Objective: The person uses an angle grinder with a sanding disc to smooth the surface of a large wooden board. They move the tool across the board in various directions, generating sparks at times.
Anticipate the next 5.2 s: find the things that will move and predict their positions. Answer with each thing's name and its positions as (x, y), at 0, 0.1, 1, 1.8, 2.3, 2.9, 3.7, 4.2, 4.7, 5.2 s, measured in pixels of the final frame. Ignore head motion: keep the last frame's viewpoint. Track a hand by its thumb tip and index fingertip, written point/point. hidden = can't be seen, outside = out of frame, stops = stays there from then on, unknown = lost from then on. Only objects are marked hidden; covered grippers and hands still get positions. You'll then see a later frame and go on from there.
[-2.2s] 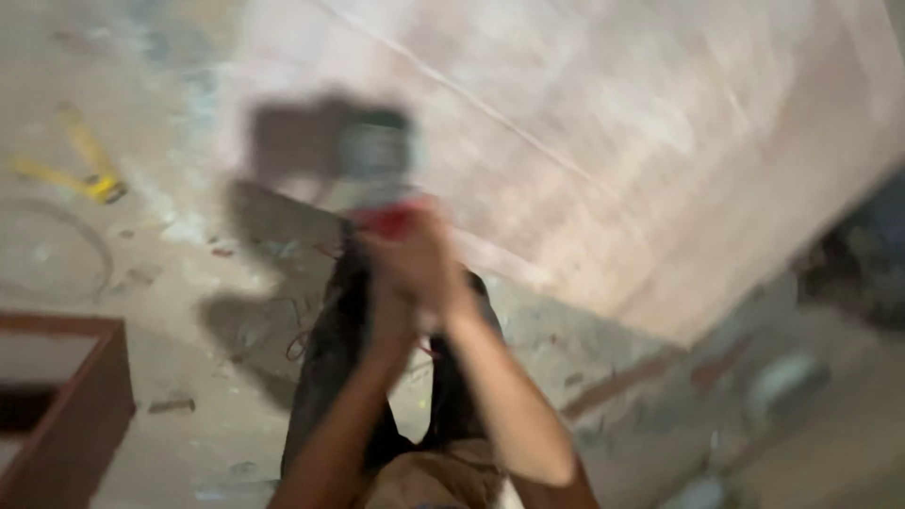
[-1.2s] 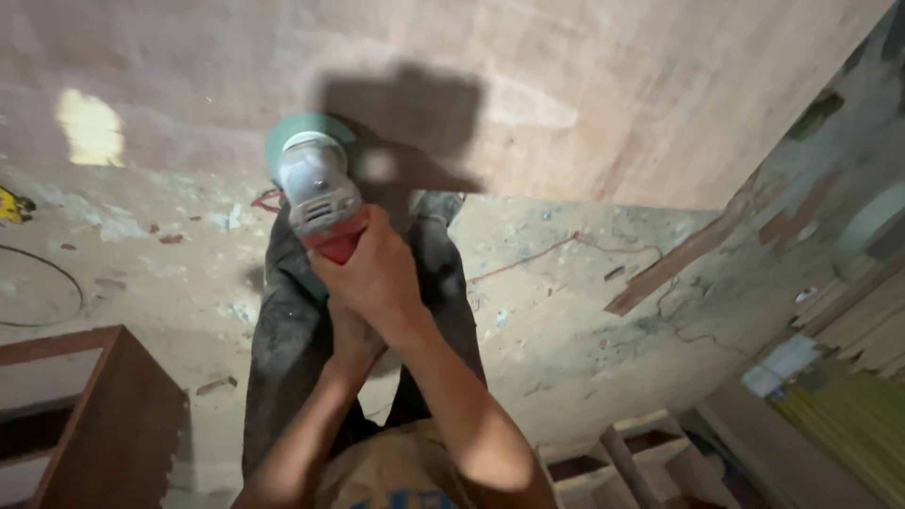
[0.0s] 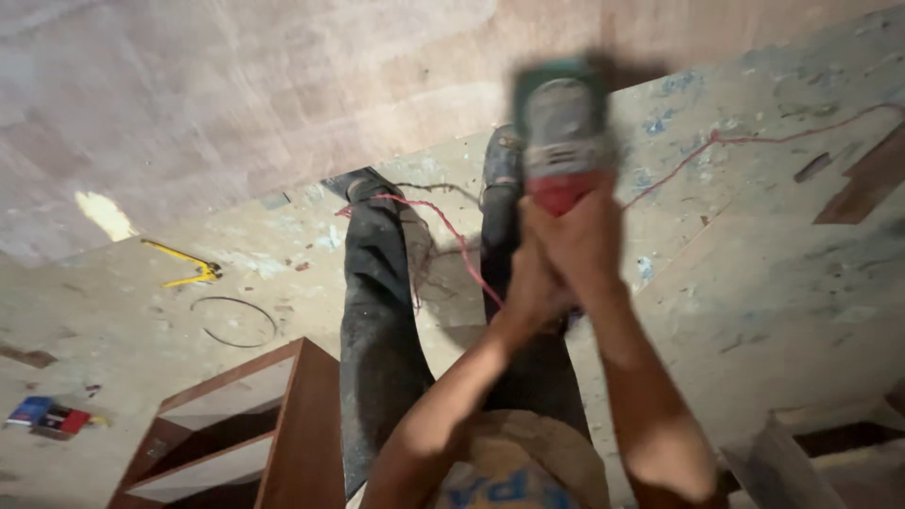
red and silver angle grinder with green sanding disc: (566, 163) (482, 183) (426, 192) (529, 164) (823, 95) (681, 131) (719, 126) outside outside outside
left hand: (589, 264)/(532, 204) (556, 262)/(498, 209) (568, 216)/(526, 184) (638, 202)/(605, 176) (724, 205)/(689, 180) (715, 193)/(697, 177) (758, 197)/(742, 179) outside outside outside
right hand: (514, 203)/(570, 173) (464, 226)/(508, 190) (458, 229)/(484, 183) (568, 202)/(592, 160) (758, 133)/(802, 104) (699, 166)/(737, 131) (788, 140)/(835, 91) outside outside outside

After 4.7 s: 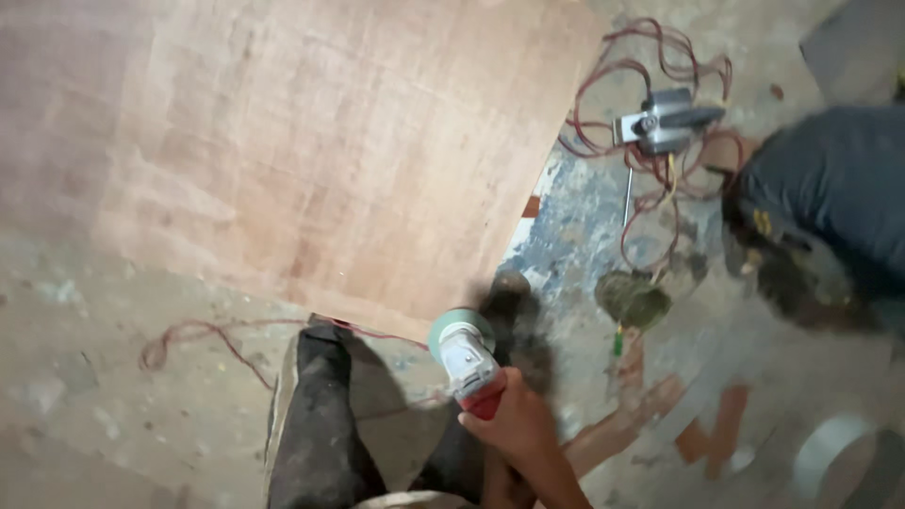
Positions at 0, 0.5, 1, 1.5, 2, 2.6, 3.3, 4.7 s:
red and silver angle grinder with green sanding disc: (477, 382) (590, 345) (510, 354) (560, 252) (527, 285) (532, 284) (574, 200) (689, 17)
left hand: (548, 455)/(522, 411) (670, 385)/(636, 360) (570, 354)/(543, 343) (627, 286)/(588, 271) (602, 282)/(570, 277) (620, 242)/(604, 235) (674, 185)/(643, 177) (754, 63)/(718, 45)
right hand: (465, 414)/(500, 373) (590, 373)/(602, 335) (512, 379)/(506, 337) (555, 290)/(559, 257) (544, 310)/(536, 268) (556, 293)/(543, 258) (596, 210)/(589, 177) (675, 53)/(693, 19)

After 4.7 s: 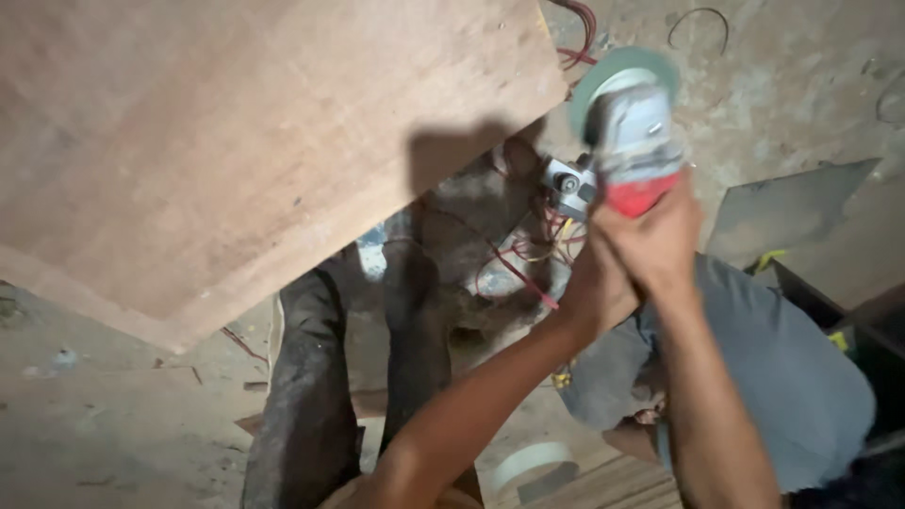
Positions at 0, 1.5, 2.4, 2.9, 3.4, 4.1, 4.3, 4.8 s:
red and silver angle grinder with green sanding disc: (638, 167) (477, 53) outside (457, 5) (472, 52) outside (482, 99) (505, 99)
left hand: (653, 266)/(640, 219) (453, 211)/(421, 126) (426, 150)/(406, 63) (427, 186)/(405, 83) (425, 196)/(405, 78) (408, 181)/(412, 84) (413, 222)/(418, 120) (451, 231)/(450, 148)
right hand: (593, 202)/(638, 175) (416, 87)/(444, 100) (380, 12)/(415, 35) (384, 41)/(440, 37) (407, 63)/(460, 81) (381, 14)/(483, 25) (418, 107)/(454, 122) (445, 89)/(475, 92)

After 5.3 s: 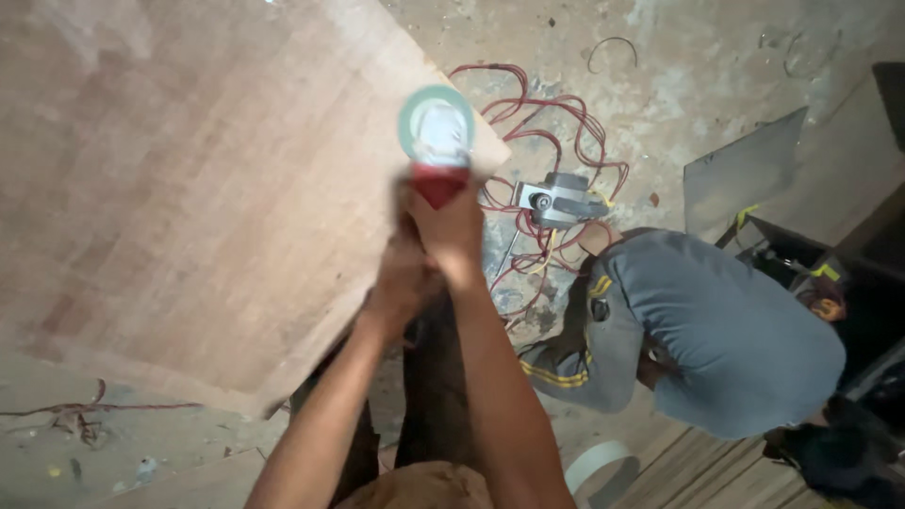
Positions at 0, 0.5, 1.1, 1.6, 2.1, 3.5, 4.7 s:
red and silver angle grinder with green sanding disc: (441, 163) (495, 227) (459, 182) (485, 241) (481, 204) (454, 221) (390, 300)
left hand: (452, 257)/(439, 222) (480, 316)/(461, 253) (452, 281)/(432, 230) (463, 296)/(440, 235) (464, 293)/(450, 245) (511, 282)/(482, 258) (432, 361)/(383, 331)
right hand: (409, 192)/(455, 180) (462, 244)/(498, 234) (424, 210)/(467, 204) (449, 235)/(464, 224) (447, 229)/(468, 225) (438, 270)/(459, 241) (379, 332)/(396, 305)

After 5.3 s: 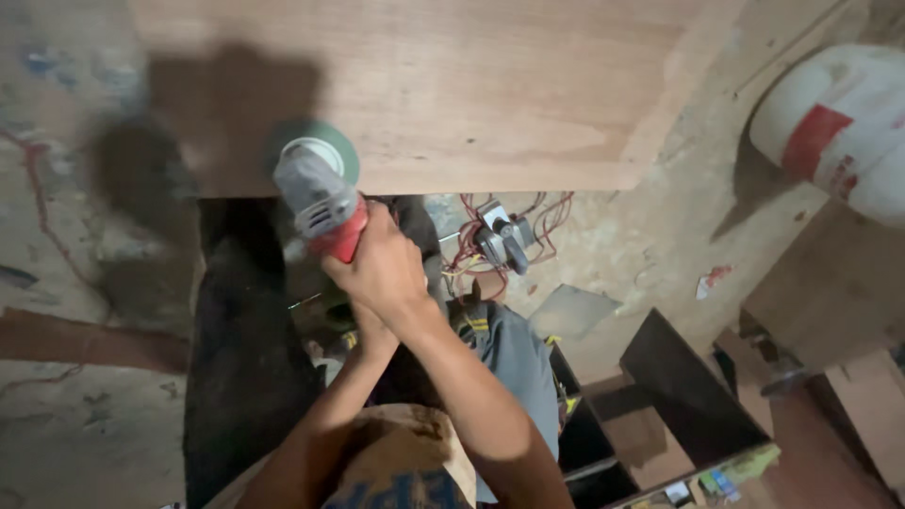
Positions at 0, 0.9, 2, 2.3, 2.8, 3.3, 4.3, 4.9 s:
red and silver angle grinder with green sanding disc: (328, 212) (482, 205) (517, 202) (511, 207) (326, 207) (585, 187) (661, 189) (316, 124)
left hand: (423, 275)/(401, 247) (515, 265)/(516, 247) (503, 288)/(481, 238) (505, 289)/(479, 247) (379, 269)/(366, 244) (556, 278)/(540, 230) (613, 277)/(601, 207) (370, 193)/(388, 173)
right hand: (338, 255)/(381, 209) (485, 233)/(511, 198) (478, 225)/(512, 209) (483, 228)/(508, 211) (308, 246)/(342, 207) (548, 210)/(567, 206) (624, 198)/(634, 192) (310, 171)/(357, 115)

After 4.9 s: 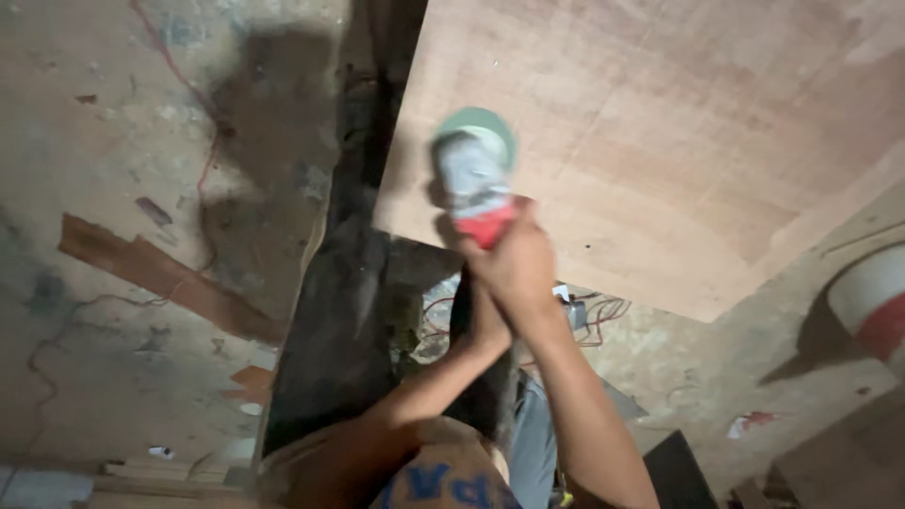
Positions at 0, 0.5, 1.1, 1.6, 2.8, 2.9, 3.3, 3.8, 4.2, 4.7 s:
red and silver angle grinder with green sanding disc: (479, 202) (751, 329) (556, 189) (725, 284) (534, 130) (564, 122) (583, 198) (630, 196) (713, 246) (686, 131)
left hand: (498, 264)/(512, 251) (682, 372)/(695, 318) (590, 290)/(571, 245) (639, 343)/(650, 285) (491, 197)/(528, 194) (561, 240)/(548, 205) (537, 261)/(533, 234) (614, 256)/(624, 250) (647, 297)/(637, 245) (629, 183)/(641, 187)
right hand: (468, 239)/(517, 209) (714, 312)/(721, 305) (542, 229)/(579, 211) (688, 276)/(695, 282) (499, 157)/(555, 145) (507, 153)/(566, 143) (524, 197)/(577, 190) (599, 221)/(644, 218) (696, 248)/(705, 251) (648, 144)/(697, 149)

